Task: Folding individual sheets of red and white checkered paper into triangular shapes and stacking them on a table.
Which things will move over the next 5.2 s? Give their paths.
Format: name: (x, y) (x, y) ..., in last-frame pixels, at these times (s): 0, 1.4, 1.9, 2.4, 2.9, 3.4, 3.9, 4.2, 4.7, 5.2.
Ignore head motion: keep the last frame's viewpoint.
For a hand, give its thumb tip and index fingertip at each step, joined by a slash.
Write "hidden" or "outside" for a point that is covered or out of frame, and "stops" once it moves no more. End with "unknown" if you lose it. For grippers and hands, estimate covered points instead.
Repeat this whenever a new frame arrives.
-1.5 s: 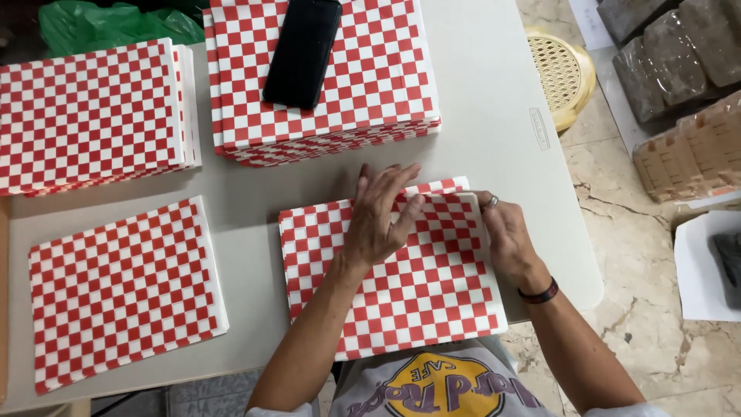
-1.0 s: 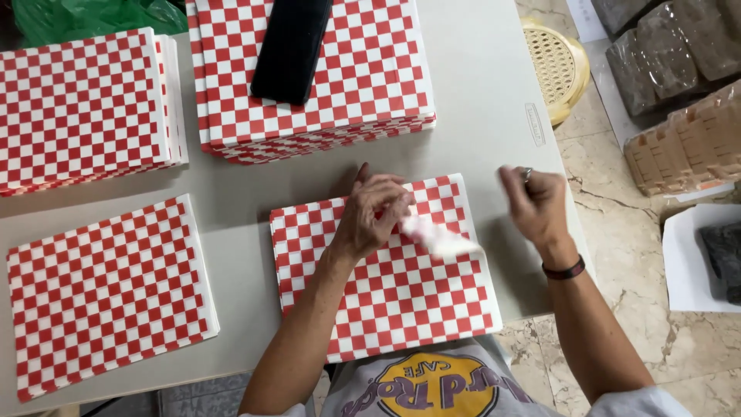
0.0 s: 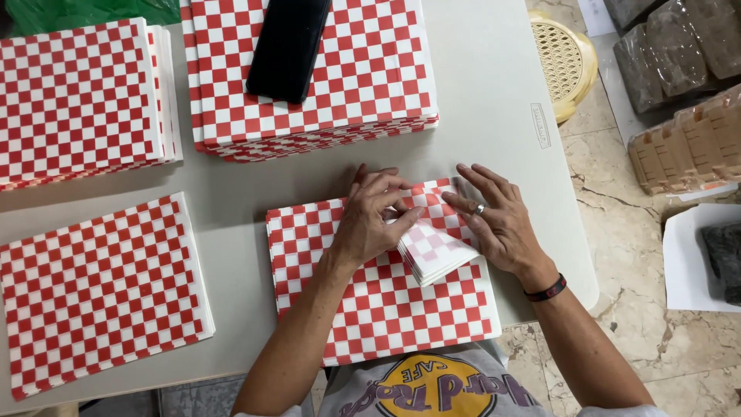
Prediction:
left hand: (419, 213)/(405, 218) (397, 211)/(414, 181) (286, 271)/(262, 233) (284, 283)/(241, 227) (408, 214)/(419, 175) (407, 199)/(395, 225) (419, 211)/(408, 208) (405, 193)/(405, 217) (418, 206)/(400, 216) (420, 201)/(402, 220)
right hand: (471, 217)/(444, 193) (464, 219)/(481, 171) (451, 207)/(459, 177) (445, 205)/(439, 187) (452, 217)/(435, 204) (473, 209)/(455, 187) (484, 219)/(455, 185) (481, 207)/(454, 187) (480, 212)/(451, 184) (471, 208)/(449, 193)

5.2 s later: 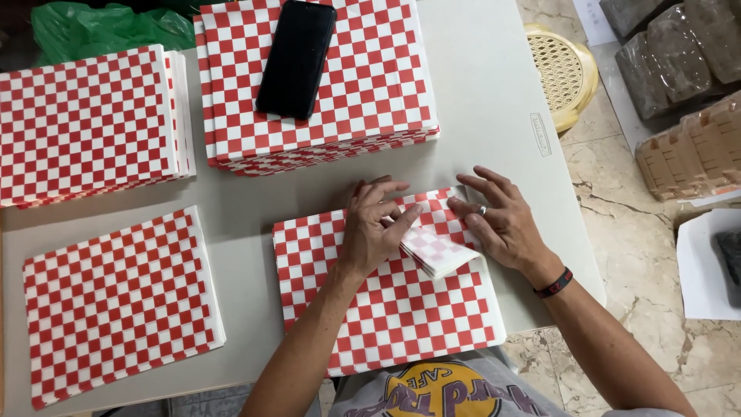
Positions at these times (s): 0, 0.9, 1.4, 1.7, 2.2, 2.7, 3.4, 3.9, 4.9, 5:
left hand: (422, 209)/(404, 228) (422, 212)/(405, 224) (421, 206)/(404, 226) (421, 208)/(403, 205) (419, 207)/(398, 227) (420, 206)/(402, 227) (417, 205)/(400, 227) (417, 203)/(400, 225) (416, 203)/(401, 222) (415, 202)/(400, 201)
right hand: (471, 216)/(450, 201) (478, 216)/(453, 191) (468, 220)/(447, 204) (485, 211)/(458, 192) (478, 214)/(451, 196) (471, 217)/(450, 202) (466, 218)/(446, 203) (474, 209)/(451, 195) (486, 208)/(458, 188) (486, 207)/(459, 190)

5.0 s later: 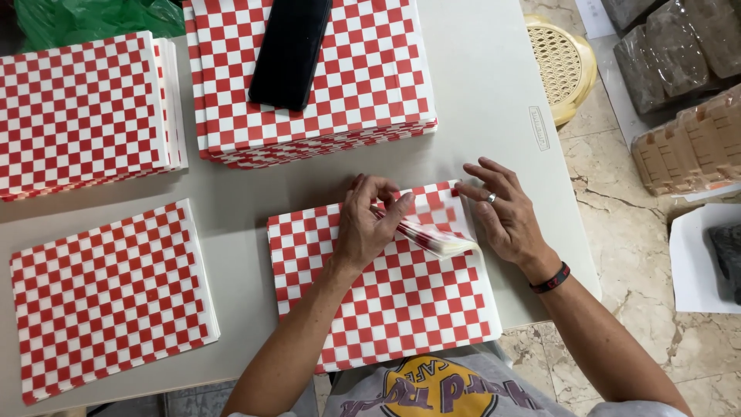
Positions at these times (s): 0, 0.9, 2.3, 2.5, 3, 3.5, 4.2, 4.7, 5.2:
left hand: (412, 197)/(396, 196) (413, 195)/(397, 217) (415, 196)/(398, 220) (419, 204)/(398, 220) (418, 200)/(398, 220) (415, 195)/(401, 209) (416, 201)/(397, 220) (411, 195)/(400, 206) (414, 194)/(398, 217)
right hand: (483, 202)/(456, 185) (471, 206)/(449, 188) (473, 206)/(449, 188) (468, 212)/(444, 193) (472, 206)/(449, 188) (484, 201)/(456, 184) (483, 204)/(456, 180) (483, 205)/(456, 180) (471, 209)/(447, 190)

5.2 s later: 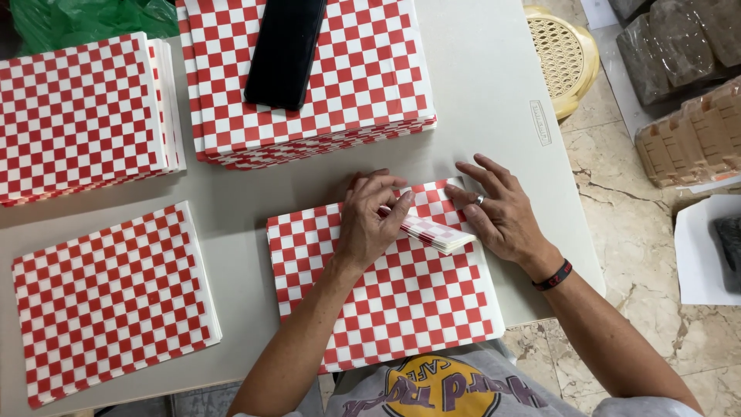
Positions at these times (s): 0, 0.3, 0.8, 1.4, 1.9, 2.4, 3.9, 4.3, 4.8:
left hand: (413, 192)/(397, 216) (411, 192)/(399, 210) (414, 198)/(395, 218) (415, 197)/(395, 218) (410, 193)/(394, 218) (409, 191)/(396, 214) (413, 193)/(396, 216) (413, 196)/(399, 213) (418, 209)/(411, 208)
right hand: (471, 207)/(447, 187) (483, 204)/(453, 181) (468, 208)/(444, 190) (472, 206)/(446, 190) (476, 201)/(451, 187) (478, 198)/(453, 185) (471, 204)/(448, 189) (487, 200)/(459, 181) (468, 209)/(459, 201)

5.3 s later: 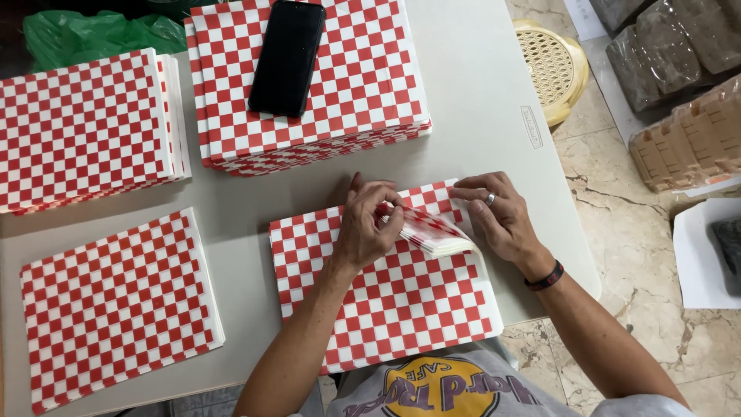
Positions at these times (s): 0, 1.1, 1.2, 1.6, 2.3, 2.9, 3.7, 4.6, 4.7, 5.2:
left hand: (399, 210)/(402, 212) (410, 197)/(398, 219) (410, 200)/(397, 218) (410, 197)/(396, 206) (410, 199)/(397, 192) (411, 197)/(396, 199) (404, 193)/(391, 218) (391, 239)/(403, 231) (392, 238)/(407, 228) (406, 202)/(395, 216)
right hand: (476, 201)/(453, 191) (466, 204)/(443, 184) (464, 207)/(440, 188) (479, 198)/(449, 183) (477, 195)/(450, 185) (477, 198)/(451, 186) (466, 200)/(445, 189) (483, 199)/(454, 181) (481, 198)/(454, 181) (461, 204)/(440, 191)

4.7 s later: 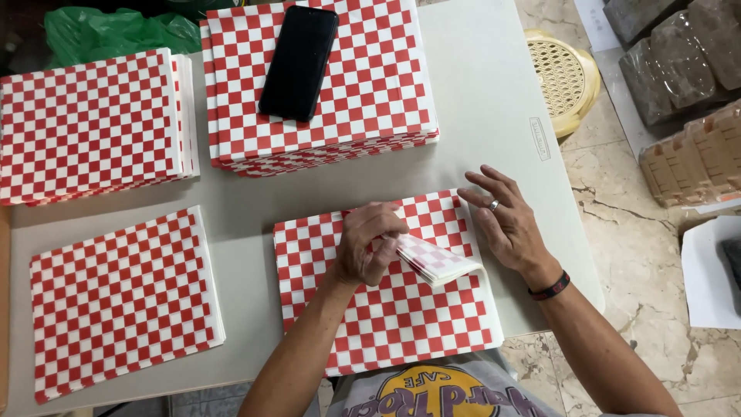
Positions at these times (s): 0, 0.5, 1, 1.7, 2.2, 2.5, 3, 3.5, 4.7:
left hand: (394, 246)/(410, 236) (410, 210)/(398, 223) (410, 204)/(395, 225) (407, 202)/(395, 222) (413, 208)/(396, 223) (410, 203)/(395, 225) (413, 210)/(398, 216) (415, 216)/(411, 217) (417, 218)/(403, 215)
right hand: (485, 210)/(458, 191) (465, 214)/(445, 200) (480, 207)/(453, 196) (479, 208)/(454, 196) (488, 207)/(462, 192) (477, 209)/(454, 199) (486, 206)/(460, 195) stops

